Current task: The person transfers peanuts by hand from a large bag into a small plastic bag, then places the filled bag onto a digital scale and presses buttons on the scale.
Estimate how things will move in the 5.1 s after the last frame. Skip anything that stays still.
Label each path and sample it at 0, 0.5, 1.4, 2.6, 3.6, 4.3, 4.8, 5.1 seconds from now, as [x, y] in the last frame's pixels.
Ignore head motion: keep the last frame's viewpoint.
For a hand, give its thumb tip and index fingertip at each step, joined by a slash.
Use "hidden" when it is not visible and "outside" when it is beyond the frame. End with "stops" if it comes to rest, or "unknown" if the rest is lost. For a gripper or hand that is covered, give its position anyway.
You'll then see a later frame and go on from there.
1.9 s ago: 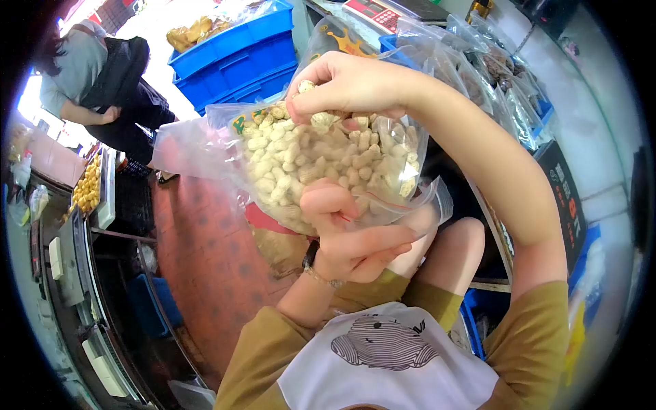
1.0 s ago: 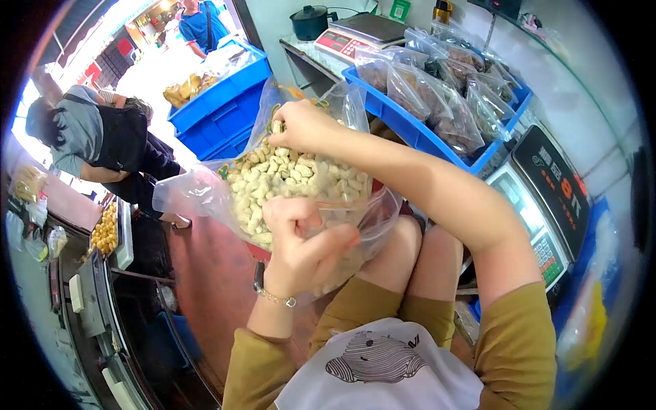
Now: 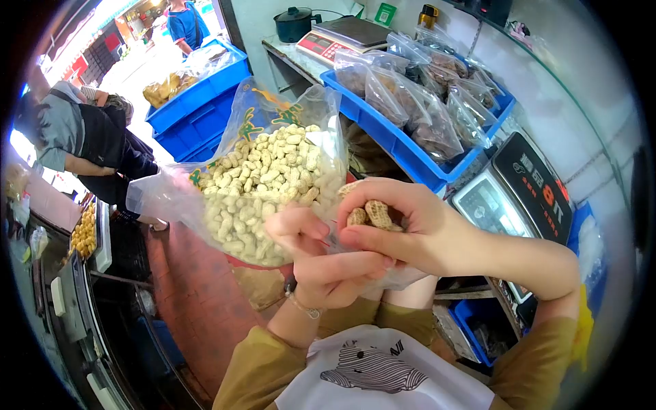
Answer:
small clear zip bag: [374, 269] [364, 277] [414, 278] [384, 254] [384, 268] [400, 268] [382, 252] [398, 259]
handful of peanuts: [369, 210] [391, 272] [429, 237] hidden hidden hidden hidden hidden
handful of peanuts: hidden hidden hidden hidden hidden [260, 144] [415, 241] [401, 251]
left hand: [387, 271]/[373, 266] [370, 283]/[369, 268] [417, 300]/[415, 302] [385, 304]/[388, 298] [394, 301]/[394, 295] [396, 302]/[400, 303] [396, 279]/[398, 280] [407, 282]/[414, 283]
right hand: [348, 240]/[346, 221] [389, 301]/[372, 283] [399, 229]/[394, 236] [311, 184]/[292, 157] [294, 221]/[258, 190] [241, 164]/[250, 163] [413, 272]/[393, 264] [416, 271]/[388, 252]

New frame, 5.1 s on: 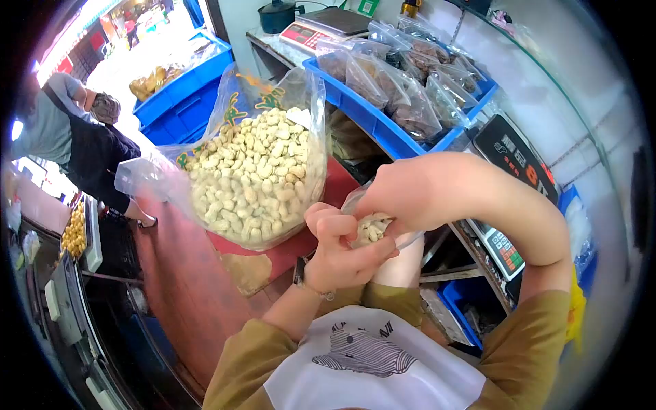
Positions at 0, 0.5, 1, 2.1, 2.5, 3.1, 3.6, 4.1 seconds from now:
small clear zip bag: [377, 225] [372, 227] [378, 216] [349, 251] [350, 250] [357, 235] [350, 208] [354, 206]
handful of peanuts: [379, 217] [375, 192] hidden hidden hidden hidden hidden hidden
handful of peanuts: hidden hidden hidden hidden hidden [245, 127] [250, 123] [339, 96]
left hand: [387, 250]/[394, 249] [390, 249]/[388, 249] [385, 248]/[385, 244] [238, 233]/[259, 155] [239, 213]/[264, 160] [256, 138]/[243, 132] [265, 133]/[255, 130] [373, 83]/[363, 80]
right hand: [395, 236]/[367, 219] [345, 202]/[358, 207] [412, 177]/[413, 172] [378, 221]/[381, 214] [378, 212]/[381, 210] [407, 190]/[404, 191] [378, 200]/[380, 197] [391, 208]/[388, 195]

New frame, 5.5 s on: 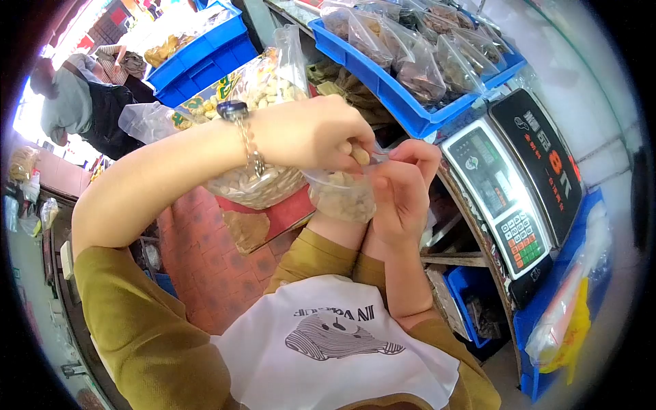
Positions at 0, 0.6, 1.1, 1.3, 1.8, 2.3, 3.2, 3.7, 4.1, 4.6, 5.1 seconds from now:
small clear zip bag: [343, 193] [346, 194] [326, 177] [320, 178] [311, 177] [319, 174] [313, 181] [304, 175] [323, 184] [340, 199] [345, 186]
handful of peanuts: hidden hidden hidden hidden hidden hidden hidden [234, 78] [312, 105] [343, 167] hidden
left hand: [353, 164]/[362, 154] [363, 170]/[364, 159] [257, 42]/[258, 62] [228, 123]/[224, 129] [188, 112]/[190, 94] [233, 184]/[255, 103] [247, 142]/[271, 127] [240, 90]/[245, 83] [315, 124]/[331, 115] [323, 185]/[330, 180] [359, 179]/[357, 170]
right hand: [364, 178]/[370, 170] [366, 177]/[375, 169] [371, 175]/[376, 172] [356, 190]/[367, 182] [349, 192]/[366, 184] [375, 174]/[384, 170] [351, 197]/[363, 181] [329, 201]/[334, 184] [335, 195]/[354, 166] [339, 198]/[354, 172] [359, 196]/[369, 179]

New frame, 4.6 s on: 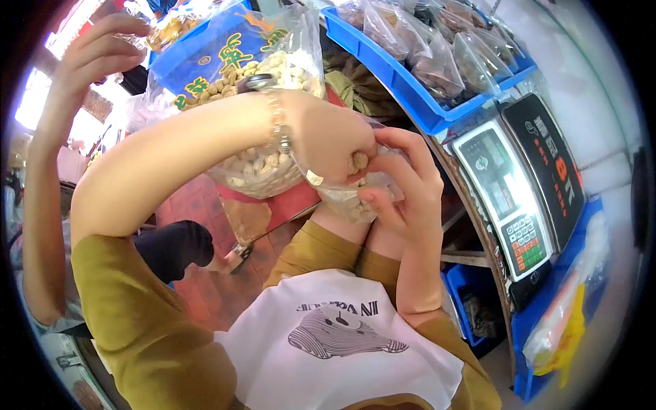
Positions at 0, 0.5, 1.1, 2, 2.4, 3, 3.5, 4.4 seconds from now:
small clear zip bag: [357, 195] [361, 181] [362, 181] [357, 185] [352, 198] [366, 214] [359, 224] [361, 224]
left hand: [338, 179]/[344, 174] [372, 174]/[369, 165] [373, 168]/[370, 164] [334, 202]/[312, 135] [297, 225]/[275, 171] [325, 243]/[300, 199] [308, 252]/[284, 214] [311, 246]/[296, 220]
right hand: [355, 193]/[372, 168] [375, 192]/[387, 175] [383, 200]/[380, 190] [381, 191]/[390, 184] [386, 249]/[384, 251] [371, 265]/[370, 270] [359, 279]/[351, 287] [368, 271]/[361, 278]

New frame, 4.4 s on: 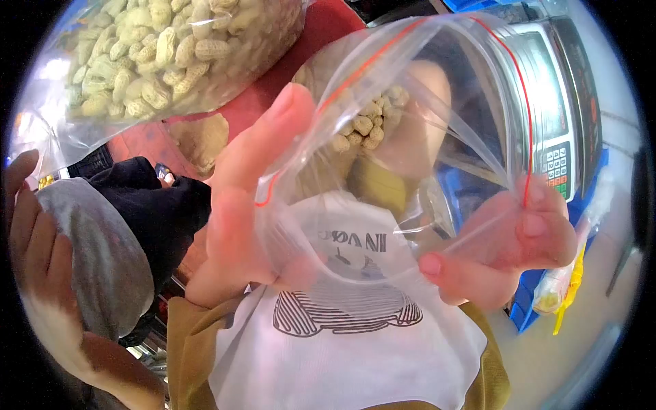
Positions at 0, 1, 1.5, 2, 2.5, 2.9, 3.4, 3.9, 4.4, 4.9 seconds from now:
small clear zip bag: [395, 159] [308, 139] [287, 152] [262, 148] [268, 164] [262, 171] [293, 72] [377, 35] [455, 40] [496, 47]
left hand: [296, 198]/[258, 159] [224, 156]/[195, 130] [211, 162]/[199, 152] [210, 151]/[202, 153] [176, 147]/[153, 149] [158, 190]/[148, 181] [51, 118]/[77, 107] unknown
right hand: [413, 254]/[409, 281] [247, 287]/[226, 274] [256, 301]/[234, 286] [277, 254]/[274, 243] [352, 181]/[363, 148] [342, 160]/[353, 97] [362, 131]/[381, 83] [413, 87]/[433, 56] [436, 96]/[503, 49] [469, 106]/[514, 44]

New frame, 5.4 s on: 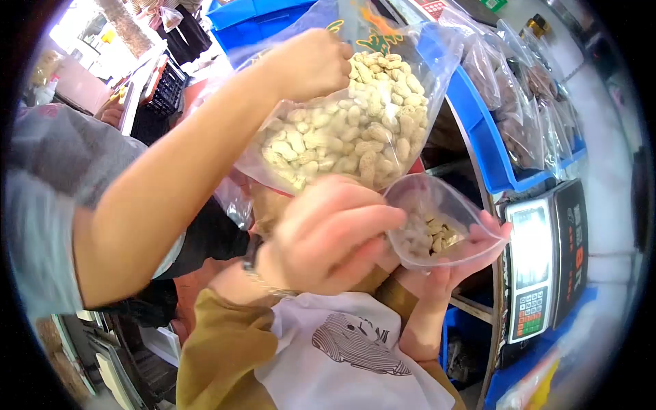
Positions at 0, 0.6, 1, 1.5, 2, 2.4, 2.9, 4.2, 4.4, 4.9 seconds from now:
small clear zip bag: [436, 223] [426, 244] [429, 248] [429, 246] [434, 248] [440, 245] [437, 245] [436, 252] [439, 250] [456, 256]
handful of peanuts: hidden hidden hidden hidden hidden hidden hidden [356, 69] [332, 47] [331, 36]
left hand: [375, 233]/[397, 210] [366, 214]/[397, 198] [381, 218]/[405, 209] [326, 152]/[355, 134] [347, 56]/[327, 41] [375, 81]/[355, 49] [369, 93]/[373, 59] [384, 72]/[373, 80] [344, 42]/[342, 46] outside/[365, 23]
right hand: [440, 263]/[505, 220] [434, 304]/[489, 237] [436, 286]/[489, 243] [439, 283]/[483, 244] [453, 287]/[494, 242] [464, 279]/[500, 243] [454, 277]/[505, 242] [440, 274]/[442, 261] [450, 273]/[454, 264] [468, 298]/[479, 290]

